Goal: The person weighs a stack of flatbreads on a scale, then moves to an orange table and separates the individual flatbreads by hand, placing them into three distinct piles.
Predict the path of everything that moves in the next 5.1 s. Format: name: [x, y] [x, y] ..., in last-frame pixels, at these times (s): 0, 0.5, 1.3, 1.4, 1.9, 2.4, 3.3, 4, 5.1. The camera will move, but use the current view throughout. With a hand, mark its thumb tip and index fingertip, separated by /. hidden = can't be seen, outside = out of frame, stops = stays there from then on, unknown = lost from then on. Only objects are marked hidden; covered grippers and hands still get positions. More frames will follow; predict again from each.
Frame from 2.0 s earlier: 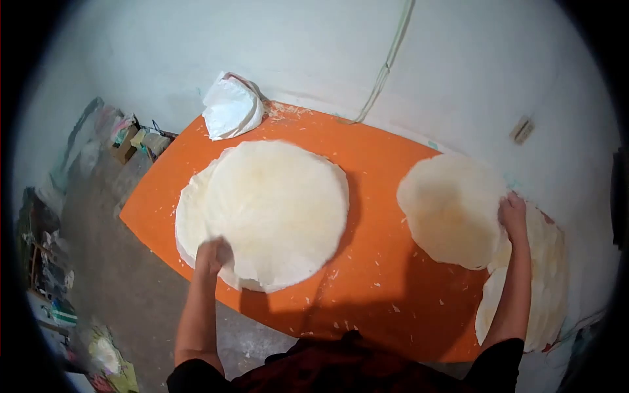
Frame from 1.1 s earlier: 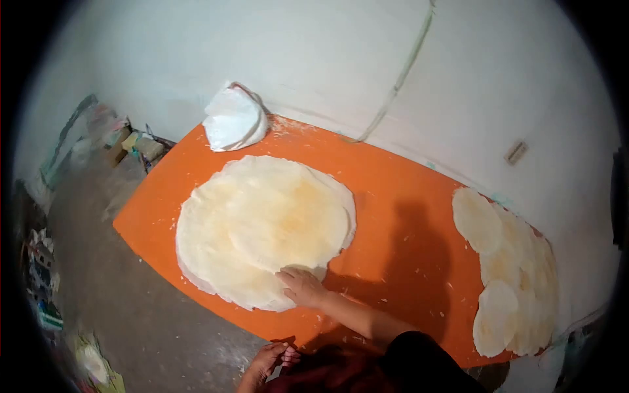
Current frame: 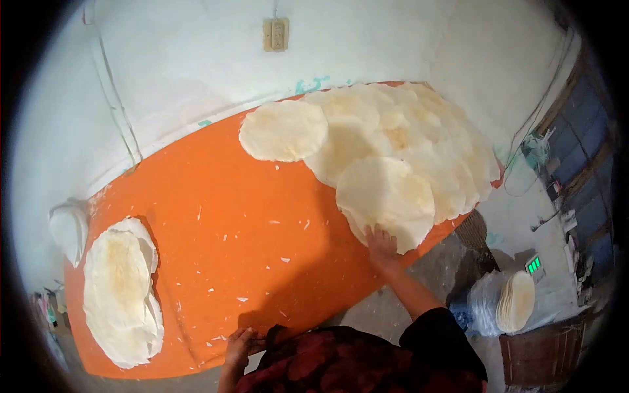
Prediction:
round pale flatbread: hidden [300, 240] [102, 260] [86, 245] [98, 284] [93, 328] hidden hidden hidden
round pale flatbread: [385, 203] [342, 236] [209, 198] [217, 185] [147, 228] [62, 293] [101, 301] stops
round pale flatbread: [284, 131] [284, 131] [284, 131] [284, 131] [284, 131] [284, 131] [284, 131] [284, 131] [238, 274]
left hand: [250, 330]/[255, 333] [246, 318]/[252, 319] [91, 256]/[93, 259] [74, 269]/[75, 271] [112, 304]/[114, 302] [165, 362]/[174, 362] [238, 296]/[216, 285] [236, 289]/[216, 276] [198, 304]/[206, 302]
right hand: [372, 243]/[370, 225] [323, 243]/[327, 243] [301, 175]/[304, 166] [307, 167]/[309, 161] [169, 182]/[176, 187] [88, 310]/[83, 309] [271, 205]/[275, 196] [281, 159]/[284, 152] [200, 319]/[198, 298]

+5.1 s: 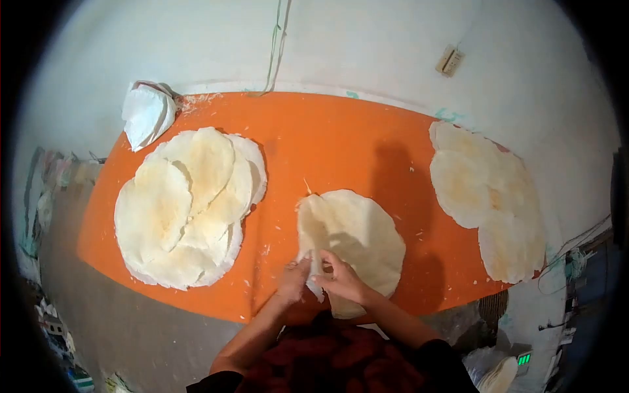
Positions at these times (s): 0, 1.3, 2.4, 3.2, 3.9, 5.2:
round pale flatbread: [313, 236] [168, 240] stops
round pale flatbread: [359, 248] [300, 130] [196, 183] [196, 183] [196, 183] hidden
round pale flatbread: hidden hidden hidden hidden [323, 242] [193, 153]
round pale flatbread: [460, 187] [460, 187] [460, 187] [458, 192] [368, 247] [399, 239]
left hand: [309, 259]/[314, 260] [150, 296]/[155, 297] [324, 298]/[323, 302] [339, 290]/[331, 292] [326, 277]/[327, 263] [135, 174]/[138, 175]
right hand: [319, 277]/[323, 255] [243, 73]/[246, 79] [420, 224]/[428, 215] [448, 212]/[447, 211] [330, 289]/[338, 262] [433, 258]/[429, 260]

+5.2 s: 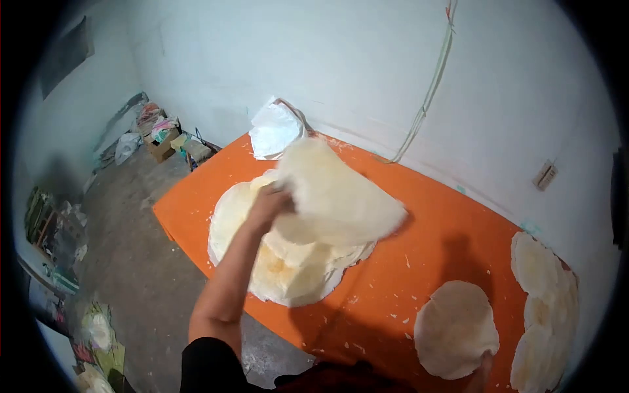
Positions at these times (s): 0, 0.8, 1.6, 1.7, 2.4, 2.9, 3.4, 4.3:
round pale flatbread: [334, 196] [258, 225] [240, 228] [240, 228] hidden hidden hidden hidden
round pale flatbread: [456, 329] [462, 260] [294, 204] [296, 209] [324, 226] stops
round pale flatbread: [531, 362] [531, 362] [531, 362] [531, 362] [531, 362] [539, 357] [532, 326] [495, 315]
left hand: [291, 194]/[293, 195] [287, 268]/[280, 254] [325, 332]/[329, 318] [325, 333]/[331, 319] [408, 356]/[408, 341] [431, 363]/[434, 349] [436, 365]/[435, 350] [486, 352]/[481, 338]
right hand: [477, 353]/[472, 354] [472, 207]/[469, 202] [312, 242]/[307, 237] [316, 253]/[312, 247] [505, 366]/[514, 363] [521, 369]/[525, 364] [514, 340]/[513, 336] [532, 305]/[535, 299]

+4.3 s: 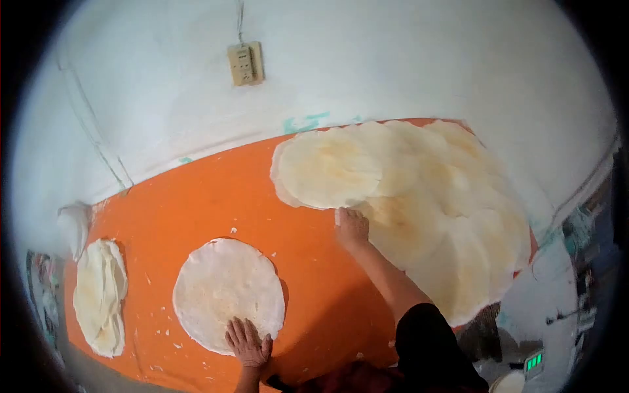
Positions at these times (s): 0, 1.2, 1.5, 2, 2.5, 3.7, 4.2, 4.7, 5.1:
round pale flatbread: [229, 295] [255, 316] [255, 316] [255, 316] [255, 316] [255, 316] [255, 316] [255, 316] hidden
round pale flatbread: [282, 187] [312, 319] [313, 312] [218, 289] [199, 298] [184, 326] stops
round pale flatbread: [329, 169] [323, 292] [360, 303] [383, 282] [231, 228] [215, 277] stops
round pale flatbread: hidden hidden hidden hidden hidden [352, 228] [343, 299] [339, 303] [235, 309]
round pale flatbread: [393, 221] [393, 221] [393, 221] [393, 221] [393, 221] [397, 222] [390, 286] [378, 293] [342, 243]
left hand: [268, 336]/[245, 323] [259, 331]/[274, 322] [293, 331]/[309, 326] [153, 309]/[172, 297] [182, 343]/[188, 335] [316, 354]/[329, 354] [341, 315]/[353, 307] [316, 310]/[329, 305] [193, 339]/[202, 331]
right hand: [338, 225]/[341, 213] [353, 347]/[348, 337] [328, 369]/[335, 336] [398, 299]/[392, 283] [210, 295]/[197, 280] [406, 258]/[402, 250] [381, 341]/[380, 322] [387, 300]/[384, 294] [393, 203]/[390, 209]

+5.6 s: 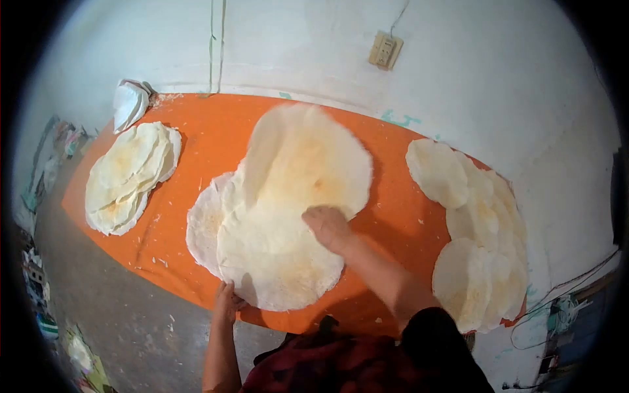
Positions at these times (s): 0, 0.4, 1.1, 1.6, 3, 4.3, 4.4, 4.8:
round pale flatbread: [280, 251] [295, 285] [295, 285] [295, 285] hidden hidden hidden hidden
round pale flatbread: [308, 167] [311, 214] [311, 214] [311, 214] [311, 214] hidden hidden hidden
round pale flatbread: hidden hidden hidden [433, 264] [243, 225] [227, 232] [227, 232] hidden
round pale flatbread: [462, 283] [462, 283] [465, 281] [438, 284] [397, 150] [275, 202] stops
left hand: [231, 282]/[237, 280] [272, 316]/[276, 324] [411, 307]/[404, 304] [423, 284]/[422, 278] [219, 262]/[227, 258] [251, 289]/[241, 283] [318, 284]/[312, 274] [391, 267]/[378, 251]
right hand: [316, 226]/[312, 221] [384, 276]/[392, 254] [455, 292]/[457, 294] [426, 293]/[423, 278] [446, 137]/[447, 144] [322, 249]/[324, 239] [371, 245]/[372, 240] [446, 222]/[448, 217]

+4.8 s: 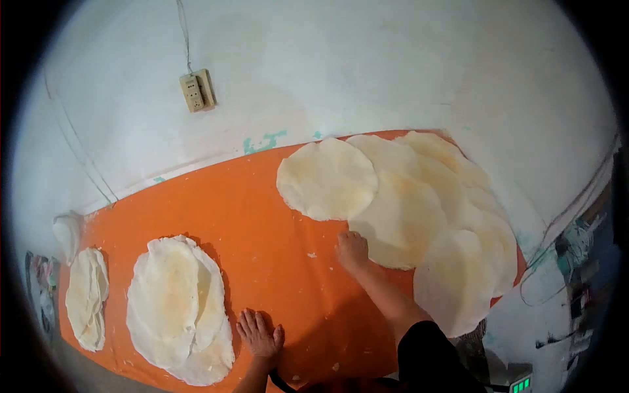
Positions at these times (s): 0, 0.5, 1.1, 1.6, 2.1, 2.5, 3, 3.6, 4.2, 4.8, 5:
round pale flatbread: hidden hidden [224, 314] [239, 334] [179, 328] [187, 335] [189, 357] stops
round pale flatbread: [326, 180] [326, 177] [274, 312] [288, 312] [294, 233] [174, 246] [184, 278] [183, 290] stops
round pale flatbread: [453, 282] [453, 282] [453, 282] [453, 282] [453, 282] [453, 282] [453, 282] [453, 282] [457, 286] [336, 334] [250, 315]
left hand: [279, 328]/[257, 315] [278, 324]/[256, 312] [249, 347]/[240, 326] [227, 345]/[232, 332] [155, 355]/[159, 347] [175, 369]/[178, 361] outside outside [322, 381]/[327, 385] [294, 347]/[303, 343] [208, 343]/[217, 331]
right hand: [338, 245]/[340, 237] [331, 213]/[331, 208] [257, 350]/[259, 349] [282, 323]/[281, 321] [314, 223]/[315, 227] [158, 299]/[153, 296] [167, 317]/[167, 315] [366, 331]/[375, 313] [442, 325]/[443, 321] [321, 383]/[321, 371] [308, 379]/[308, 368]

